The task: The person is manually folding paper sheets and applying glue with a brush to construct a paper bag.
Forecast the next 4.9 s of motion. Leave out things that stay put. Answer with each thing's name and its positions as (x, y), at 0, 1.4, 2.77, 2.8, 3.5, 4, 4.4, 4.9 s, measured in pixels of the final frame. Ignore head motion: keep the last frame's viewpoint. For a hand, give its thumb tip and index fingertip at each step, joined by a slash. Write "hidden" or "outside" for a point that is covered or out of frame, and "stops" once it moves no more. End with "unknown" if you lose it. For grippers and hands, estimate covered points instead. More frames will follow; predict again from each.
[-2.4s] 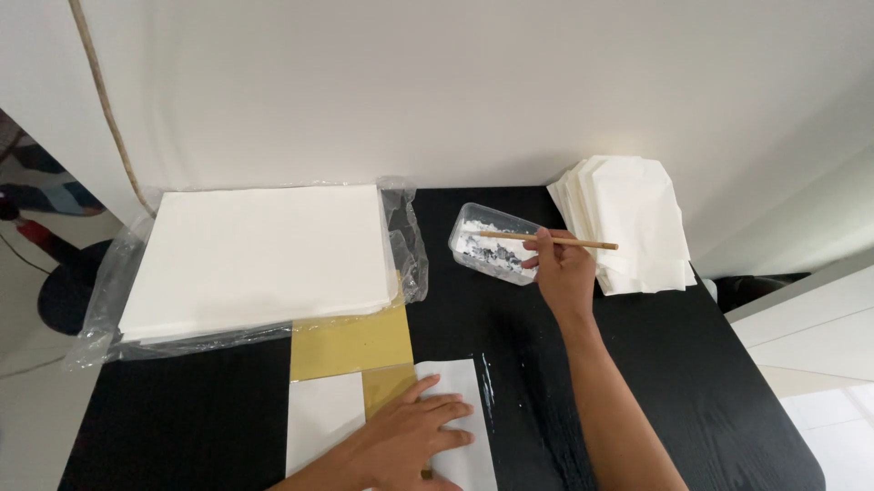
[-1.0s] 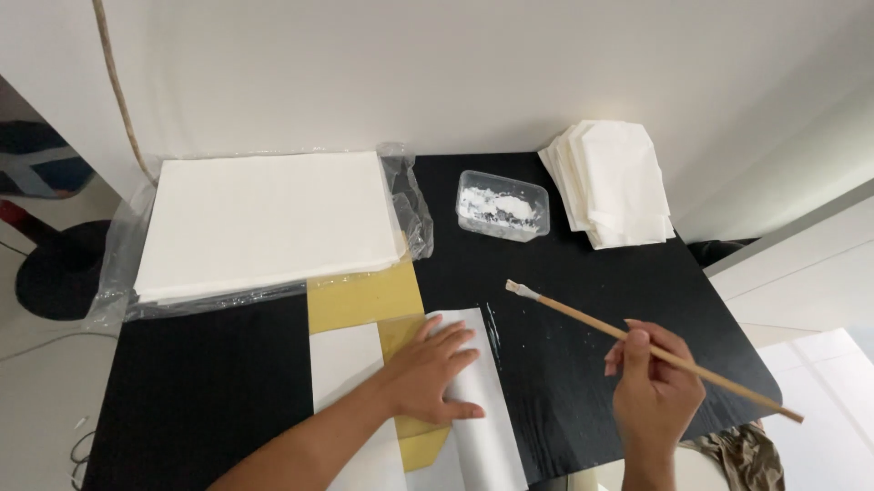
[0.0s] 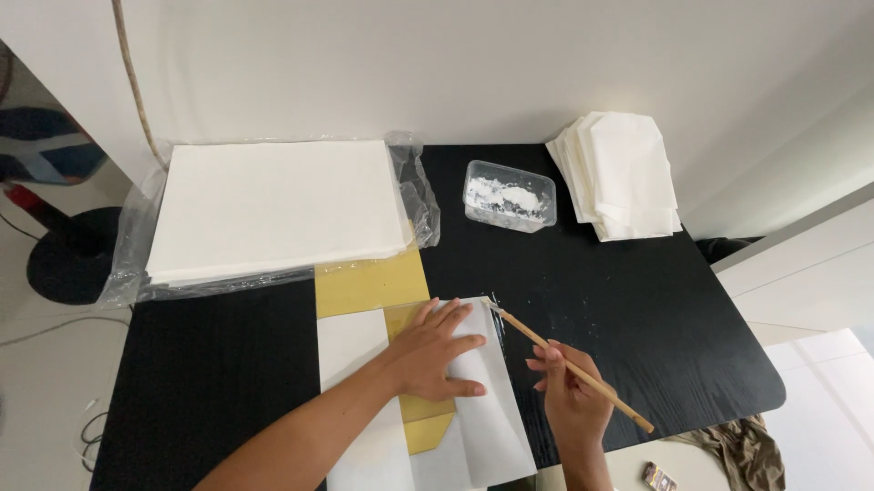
wooden-handled glue brush: (569, 366) (580, 359) (569, 343) (568, 343) (567, 341) (575, 355) (575, 356) (596, 376)
right hand: (548, 353)/(549, 342) (526, 337)/(527, 325) (521, 328)/(520, 325) (519, 328)/(518, 324) (520, 324)/(519, 320) (529, 344)/(528, 342) (527, 341)/(525, 338) (538, 344)/(545, 335)

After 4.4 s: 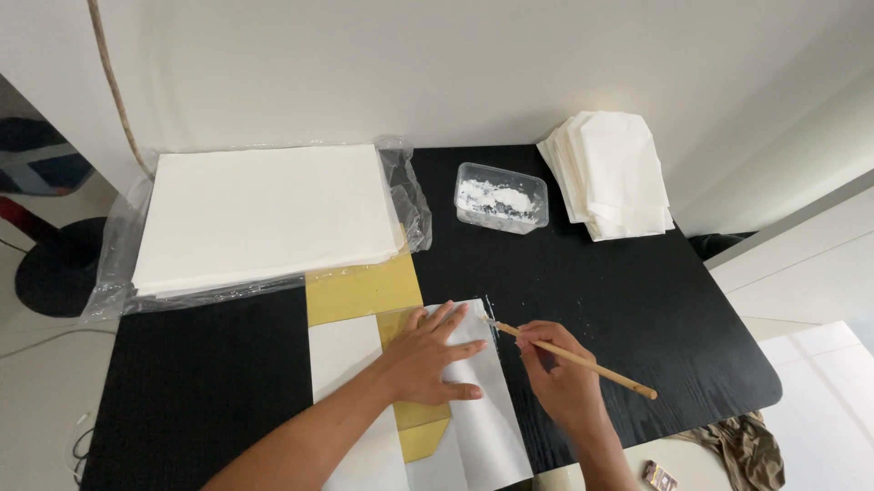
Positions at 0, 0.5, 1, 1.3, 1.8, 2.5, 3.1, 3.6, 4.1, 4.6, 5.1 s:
wooden-handled glue brush: (569, 356) (591, 376) (573, 385) (580, 391) (578, 383) (582, 397) (576, 398) (602, 418) (562, 389) (574, 416) (602, 431)
left hand: (483, 393)/(486, 344) (482, 390)/(486, 347) (482, 391)/(486, 347) (483, 390)/(472, 313) (484, 385)/(469, 320) (483, 383)/(467, 320) (483, 382)/(469, 320) (483, 379)/(470, 321) stops
right hand: (521, 342)/(519, 339) (533, 346)/(539, 335) (525, 366)/(520, 362) (527, 374)/(524, 371) (527, 357)/(524, 354) (531, 384)/(529, 386) (519, 368)/(518, 360) (534, 391)/(532, 379) (517, 358)/(509, 348) (525, 392)/(513, 379) (538, 411)/(530, 393)

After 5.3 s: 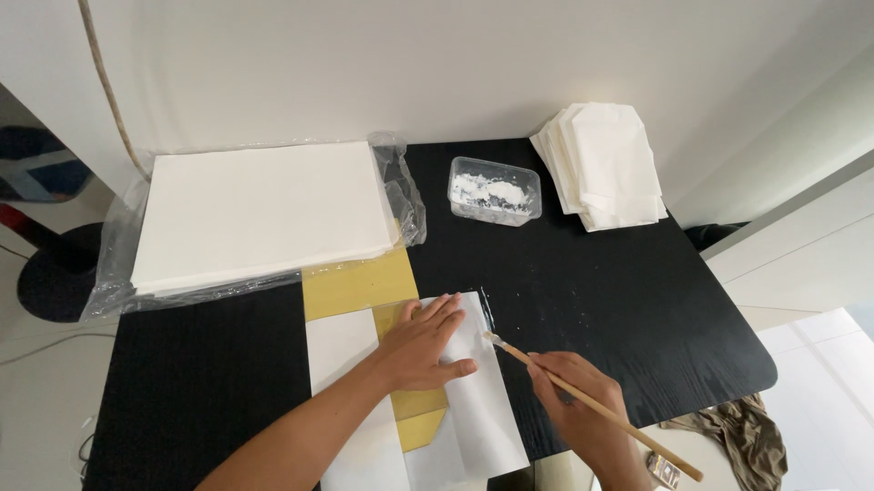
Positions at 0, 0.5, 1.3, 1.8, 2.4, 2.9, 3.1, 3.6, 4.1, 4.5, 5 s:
wooden-handled glue brush: (593, 404) (593, 415) (527, 194) (532, 189) (580, 211) (609, 446) (593, 460) (590, 448) (579, 422) (606, 443) (573, 410)
left hand: (477, 362)/(464, 313) (478, 362)/(464, 313) (479, 367)/(466, 312) (452, 355)/(466, 321) (478, 362)/(467, 314) (471, 372)/(469, 320) stops
right hand: (529, 373)/(529, 358) (530, 394)/(527, 389) (496, 195)/(494, 192) (492, 187)/(494, 184) (535, 199)/(534, 191) (560, 408)/(556, 397) (540, 418)/(540, 403) (534, 407)/(532, 399) (522, 387)/(517, 374) (539, 410)/(534, 404) (523, 374)/(518, 360)

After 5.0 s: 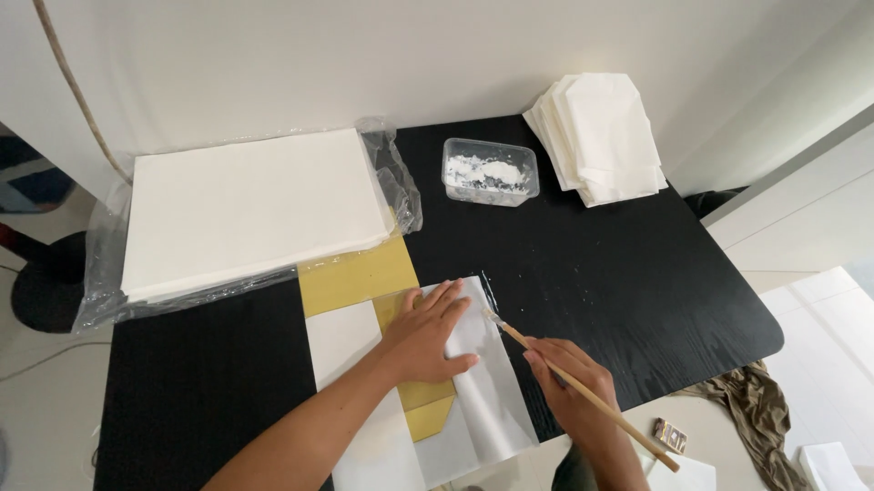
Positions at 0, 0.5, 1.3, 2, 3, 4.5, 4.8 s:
wooden-handled glue brush: (582, 390) (606, 411) (608, 220) (528, 158) (513, 155) (611, 457) (605, 463)
right hand: (529, 358)/(524, 343) (541, 382)/(534, 379) (554, 202)/(555, 195) (495, 157)/(498, 161) (479, 157)/(477, 161) (562, 427)/(566, 424) (553, 428)/(558, 429)

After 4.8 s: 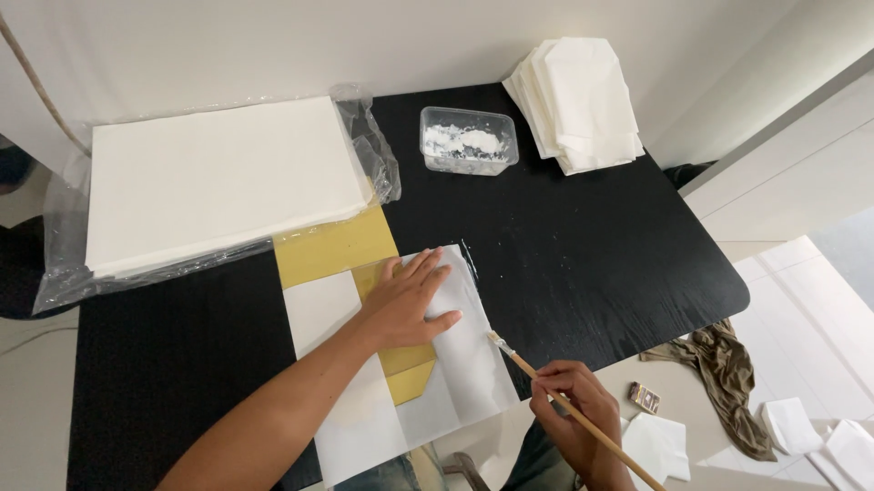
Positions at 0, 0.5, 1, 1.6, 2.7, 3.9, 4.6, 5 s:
wooden-handled glue brush: (579, 416) (578, 407) (597, 419) (598, 405) (614, 426) (643, 431) (640, 451) (685, 452)
right hand: (530, 387)/(534, 387) (528, 376)/(534, 373) (528, 390)/(532, 387) (528, 361)/(527, 354) (540, 388)/(537, 377) (569, 398)/(565, 381) (549, 413)/(548, 417) (573, 419)/(570, 427)

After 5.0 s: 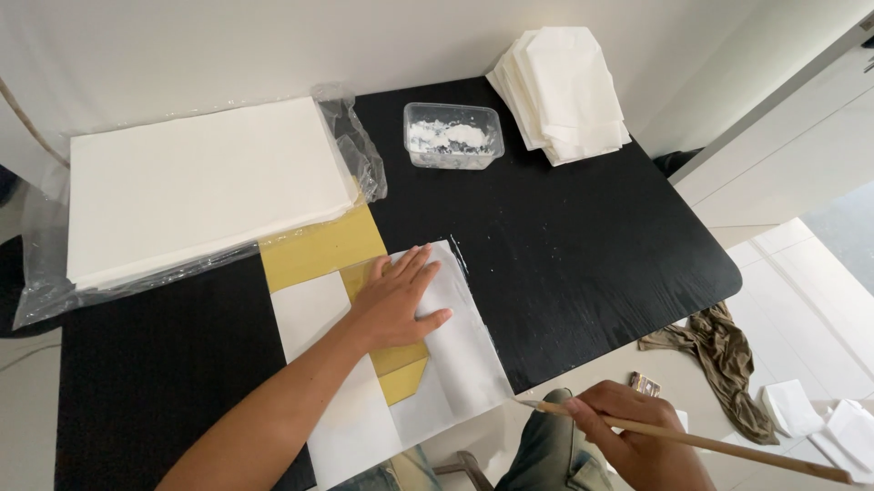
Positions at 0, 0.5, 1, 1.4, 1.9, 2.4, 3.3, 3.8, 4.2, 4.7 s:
wooden-handled glue brush: (679, 436) (560, 344) (595, 388) (633, 418) (575, 346) (521, 309) (617, 412) (602, 300) (510, 207) (497, 192)
right hand: (566, 408)/(564, 417) (492, 320)/(492, 310) (513, 369)/(509, 371) (542, 413)/(536, 409) (500, 324)/(498, 306) (465, 289)/(462, 279) (531, 407)/(527, 406) (521, 327)/(525, 339) (466, 242)/(472, 253) (446, 213)/(452, 227)

